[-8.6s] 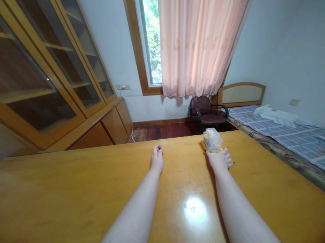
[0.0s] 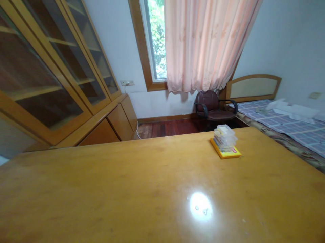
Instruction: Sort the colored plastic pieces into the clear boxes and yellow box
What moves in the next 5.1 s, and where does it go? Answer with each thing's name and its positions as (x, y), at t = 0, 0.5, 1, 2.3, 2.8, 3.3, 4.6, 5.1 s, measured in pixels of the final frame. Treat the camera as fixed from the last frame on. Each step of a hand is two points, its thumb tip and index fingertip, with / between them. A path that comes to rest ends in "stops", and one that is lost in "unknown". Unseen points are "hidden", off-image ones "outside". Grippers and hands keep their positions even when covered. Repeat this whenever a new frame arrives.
flat yellow box: (226, 151) (226, 151) (226, 151) (197, 159) (185, 155) (176, 156) stops
small clear box with white label: (225, 130) (225, 130) (225, 130) (194, 142) (178, 141) (170, 141) (181, 145) (180, 173)
clear box for pale yellow pieces: (225, 136) (225, 136) (225, 136) (196, 148) (181, 146) (172, 147) stops
clear box of dark pieces: (224, 144) (224, 144) (224, 144) (195, 155) (182, 153) (173, 154) stops

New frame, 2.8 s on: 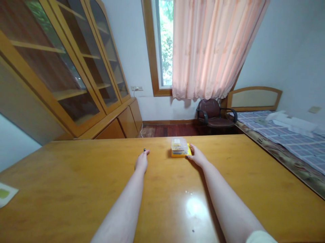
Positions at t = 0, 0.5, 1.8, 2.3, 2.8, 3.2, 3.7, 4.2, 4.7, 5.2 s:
flat yellow box: (182, 154) (174, 154) stops
small clear box with white label: (177, 142) (171, 142) (178, 143) (176, 165) (176, 169) (176, 169) (176, 168) (176, 168) (175, 167) (174, 158)
clear box for pale yellow pieces: (179, 146) (172, 146) (170, 144) stops
clear box of dark pieces: (179, 152) (172, 152) (170, 150) stops
right hand: (186, 157)/(187, 144) (180, 158)/(181, 146) (178, 149)/(180, 141) (176, 162)/(177, 163) (178, 160)/(178, 161) (178, 160)/(178, 161) (177, 159)/(178, 157) (177, 159)/(180, 156) (177, 159)/(179, 156) (180, 158)/(178, 151)

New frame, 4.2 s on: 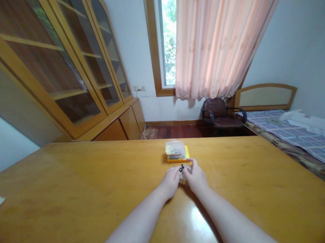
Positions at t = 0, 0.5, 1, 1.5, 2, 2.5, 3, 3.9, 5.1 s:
small clear box with white label: (183, 176) (182, 175) (180, 164) (178, 165) (181, 166) (182, 169) (183, 173) (178, 164) (139, 159)
left hand: (182, 170)/(188, 169) (181, 170)/(186, 169) (178, 169)/(176, 158) (178, 172)/(177, 158) (177, 173)/(180, 161) (181, 179)/(183, 166) (182, 183)/(184, 169) (171, 165)/(171, 157) (164, 159)/(160, 147)
right hand: (184, 166)/(187, 161) (183, 166)/(186, 162) (187, 164)/(184, 156) (189, 162)/(185, 156) (188, 161)/(184, 158) (189, 159)/(186, 160) (189, 159)/(187, 160) (182, 167)/(181, 162) (185, 165)/(189, 152)

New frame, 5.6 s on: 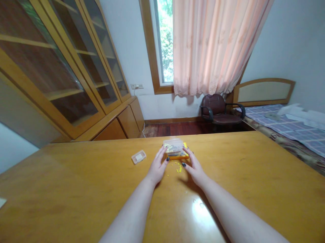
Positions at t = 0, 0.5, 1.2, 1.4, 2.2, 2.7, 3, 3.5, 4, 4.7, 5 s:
clear box for pale yellow pieces: (174, 146) (173, 150) (176, 162) (176, 164) (182, 163) (180, 161) (180, 161) (182, 163) (182, 164) (182, 164) (178, 164)
left hand: (168, 159)/(167, 148) (166, 156)/(163, 156) (174, 169)/(174, 154) (174, 170)/(174, 156) (178, 166)/(178, 164) (177, 167)/(174, 151) (176, 168)/(172, 151) (180, 166)/(177, 154) (180, 166)/(178, 155) (181, 167)/(174, 150) (176, 167)/(170, 150)
right hand: (183, 164)/(184, 149) (182, 163)/(182, 153) (182, 166)/(180, 154) (178, 172)/(179, 156) (182, 162)/(182, 162) (183, 165)/(183, 156) (181, 167)/(183, 155) (182, 166)/(184, 161) (182, 166)/(184, 162) (184, 163)/(184, 158) (184, 161)/(181, 157)

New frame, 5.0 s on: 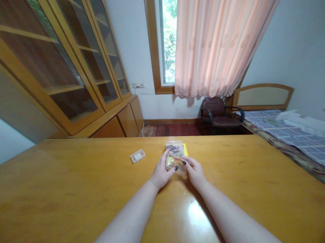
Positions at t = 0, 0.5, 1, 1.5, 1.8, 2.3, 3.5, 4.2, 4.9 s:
clear box for pale yellow pieces: (177, 164) (175, 157) (176, 157) (177, 157) (176, 161) (172, 160) (174, 163) (173, 163) (176, 161)
left hand: (175, 168)/(170, 150) (169, 163)/(164, 147) (172, 165)/(175, 154) (172, 165)/(175, 154) (177, 168)/(171, 149) (175, 171)/(164, 147) (176, 167)/(168, 160) (176, 168)/(167, 161) (175, 166)/(171, 158)
right hand: (184, 161)/(181, 157) (184, 162)/(179, 158) (186, 162)/(183, 157) (186, 162)/(183, 157) (180, 165)/(178, 156) (177, 172)/(177, 158) (180, 167)/(179, 160) stops

